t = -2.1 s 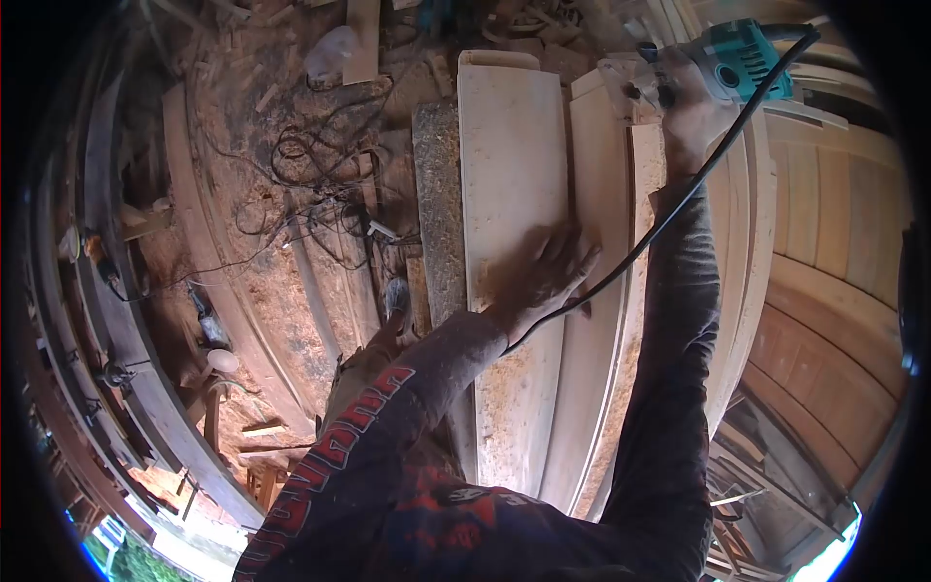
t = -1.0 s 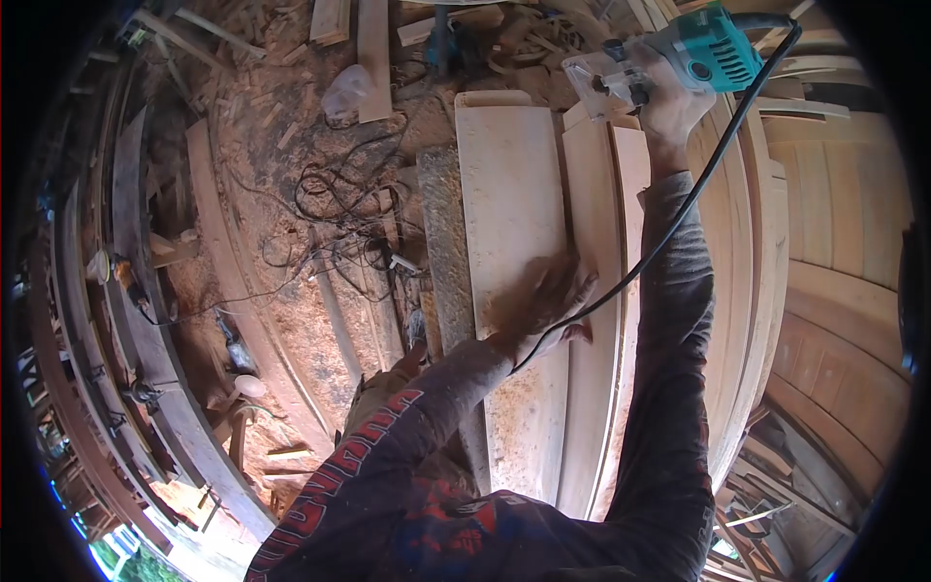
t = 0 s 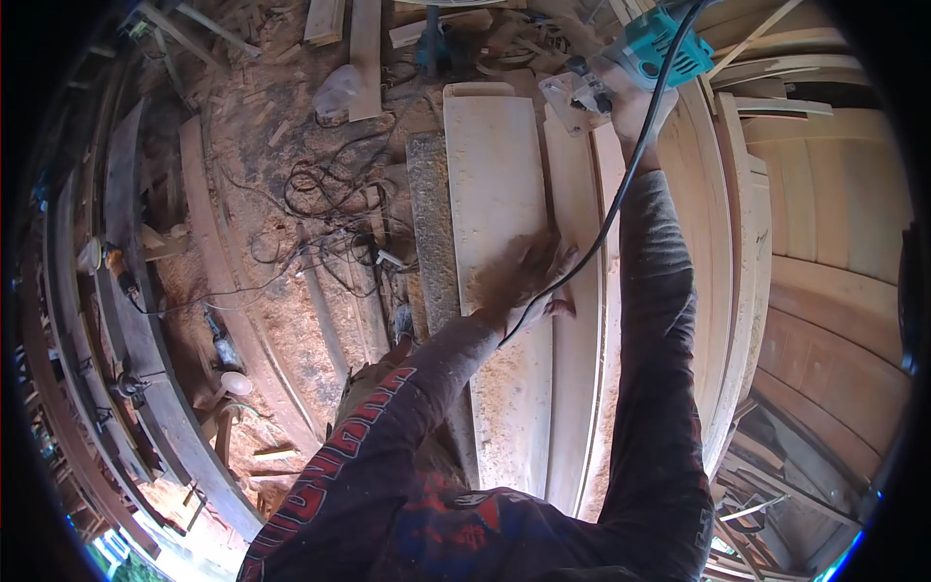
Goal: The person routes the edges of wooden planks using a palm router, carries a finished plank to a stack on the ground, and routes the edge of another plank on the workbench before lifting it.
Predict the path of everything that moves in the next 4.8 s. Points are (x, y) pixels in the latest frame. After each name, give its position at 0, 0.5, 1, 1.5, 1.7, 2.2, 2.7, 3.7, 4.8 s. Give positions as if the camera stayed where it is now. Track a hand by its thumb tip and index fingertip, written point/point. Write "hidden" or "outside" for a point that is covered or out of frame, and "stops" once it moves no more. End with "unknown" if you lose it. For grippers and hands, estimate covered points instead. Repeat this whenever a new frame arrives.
teal corded palm router: (642, 61) (665, 144) (677, 284) (669, 390) (662, 429) (644, 472) (621, 499) (589, 562) outside
long grooved wooden plank: (582, 327) (581, 334) (581, 366) (572, 397) (572, 402) (567, 408) (567, 417) (559, 477) (532, 479)
left hand: (571, 314)/(570, 248) (568, 308)/(561, 246) (565, 315)/(565, 249) (560, 298)/(565, 250) (560, 295)/(562, 245) (558, 289)/(563, 256) (572, 320)/(575, 255) (573, 386)/(596, 380) (572, 374)/(595, 359)
right hand: (603, 67)/(605, 56) (610, 145)/(628, 140) (624, 282)/(651, 265) (615, 381)/(639, 374) (613, 422)/(633, 416) (602, 464)/(606, 465) (589, 491)/(595, 489) (579, 543)/(585, 547) outside

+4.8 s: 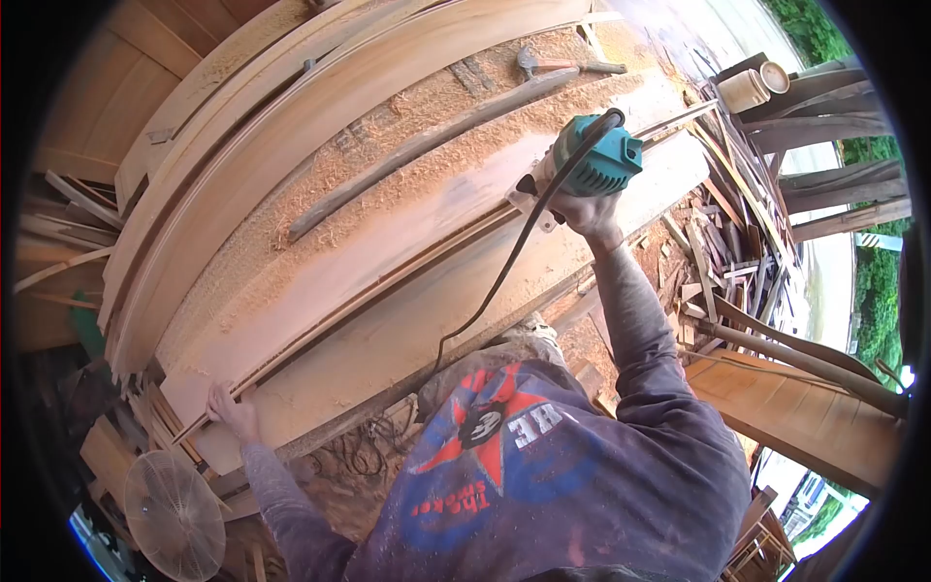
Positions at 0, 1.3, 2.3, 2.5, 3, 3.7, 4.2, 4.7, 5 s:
teal corded palm router: (585, 163) (735, 93) (775, 296) (782, 336) (772, 372) (764, 377) (762, 369) (761, 358) (756, 351)
long grooved wooden plank: (429, 258) (505, 245) (401, 274) (407, 269) (460, 247) (453, 242) (487, 302) (478, 293) (454, 243)
left hand: (250, 384)/(229, 383) (231, 404)/(220, 387) (375, 300)/(335, 301) (368, 308)/(320, 312) (330, 329)/(310, 336) (432, 283)/(390, 240) (443, 372)/(438, 322) (370, 386)/(381, 344) (342, 325)/(329, 309)
right hand: (542, 186)/(542, 186) (714, 92)/(718, 91) (758, 271)/(791, 275) (767, 313)/(805, 335) (788, 380)/(783, 372) (764, 378)/(777, 366) (755, 358)/(780, 360) (751, 347)/(780, 351) (740, 332)/(773, 338)

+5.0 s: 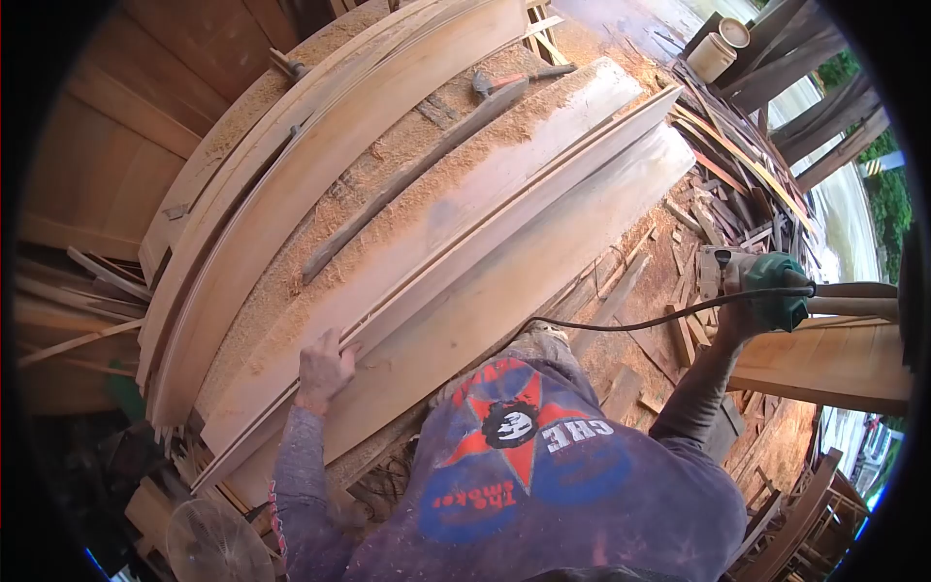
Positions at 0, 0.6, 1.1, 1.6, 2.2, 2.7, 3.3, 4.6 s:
teal corded palm router: (762, 288) (678, 185) (703, 216) (716, 200) (679, 206) (627, 176) (560, 174) (649, 80)
long grooved wooden plank: (444, 258) (398, 279) (369, 346) (399, 336) (441, 270) (428, 278) (419, 283) (471, 267)
left hand: (355, 346)/(342, 333) (419, 274)/(405, 267) (321, 408)/(318, 386) (322, 422)/(320, 401) (322, 392)/(307, 383) (303, 411)/(288, 406) (318, 392)/(303, 386) (312, 402)/(297, 390)
right hand: (739, 273)/(777, 269) (635, 181)/(664, 157) (620, 177)/(650, 149) (665, 185)/(702, 158) (639, 201)/(659, 181) (584, 176)/(594, 169) (520, 181)/(530, 175) (622, 82)/(634, 80)

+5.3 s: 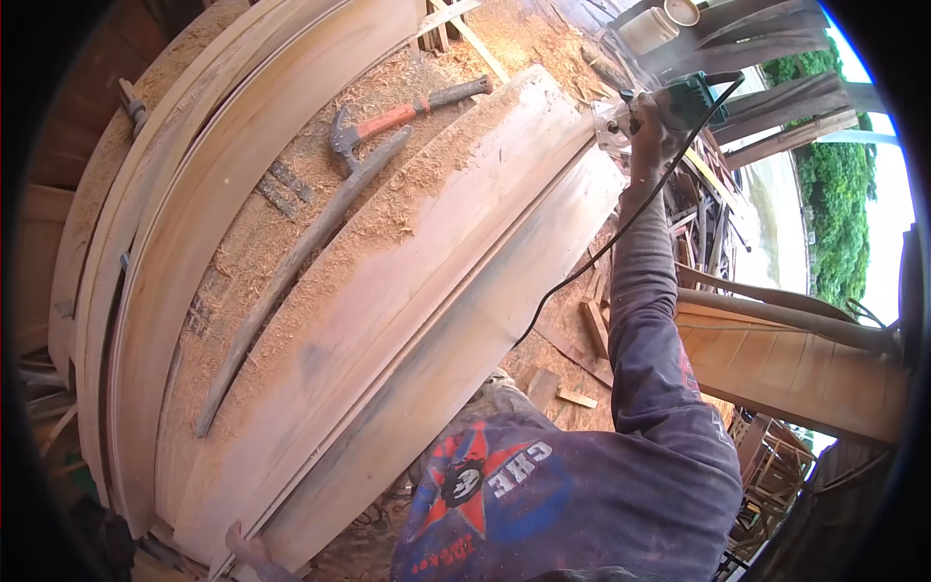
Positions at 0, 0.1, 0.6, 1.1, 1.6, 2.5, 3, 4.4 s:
teal corded palm router: (672, 108) (674, 102) (683, 87) (683, 77) (685, 66) (680, 59) (679, 66) (575, 197)
long grooved wooden plank: (429, 323) (433, 321) (452, 318) (452, 312) (449, 316) (441, 310) (432, 297) (360, 322)
right hand: (641, 99)/(644, 101) (644, 94)/(648, 95) (661, 76)/(658, 81) (666, 61)/(664, 64) (668, 53)/(664, 56) (658, 49)/(656, 50) (654, 63)/(658, 63) (528, 215)/(549, 186)

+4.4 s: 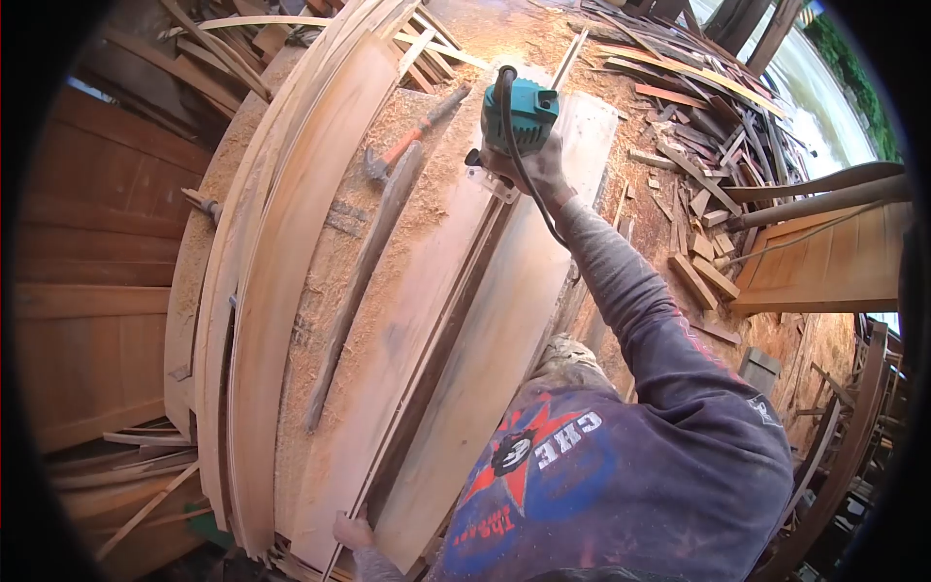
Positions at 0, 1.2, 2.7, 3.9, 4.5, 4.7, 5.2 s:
teal corded palm router: (515, 125) (463, 341) (589, 18) outside (576, 7) (567, 26) (494, 154)
long grooved wooden plank: (444, 313) (422, 370) (488, 309) (512, 288) (511, 318) (492, 329) (448, 349)
left hand: (365, 507)/(347, 515) (365, 504)/(350, 508) (353, 504)/(342, 507) (353, 503)/(340, 501) (357, 521)/(344, 516) (359, 525)/(345, 517) (359, 512)/(348, 515)
right hand: (484, 152)/(495, 128) (423, 360)/(431, 326) (564, 26)/(576, 23) outside (558, 16)/(561, 15) (543, 46)/(545, 37) (474, 194)/(458, 158)

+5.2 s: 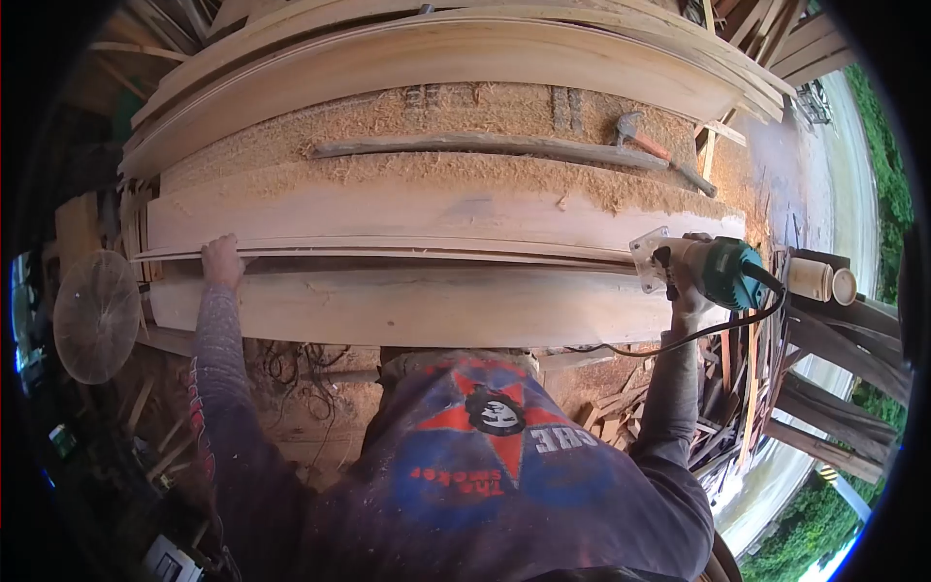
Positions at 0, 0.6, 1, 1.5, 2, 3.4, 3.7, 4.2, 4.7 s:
teal corded palm router: (713, 271) (650, 266) (610, 261) (501, 248) (357, 238) (563, 248) (618, 262) (481, 248) (286, 243)
long grooved wooden plank: (465, 256) (448, 243) (411, 245) (374, 247) (306, 251) (394, 245) (401, 248) (355, 248) (281, 259)
left hand: (242, 254)/(232, 244) (250, 254)/(233, 242) (251, 254)/(235, 242) (249, 253)/(237, 244) (241, 246)/(239, 244) (251, 255)/(235, 241) (250, 256)/(235, 240) (249, 255)/(235, 242) (254, 250)/(192, 254)
right hand: (674, 258)/(699, 236) (595, 264)/(628, 223) (553, 257)/(577, 221) (452, 273)/(465, 208) (341, 271)/(329, 212) (509, 272)/(501, 229) (569, 283)/(578, 226) (446, 282)/(421, 225) (292, 281)/(261, 247)

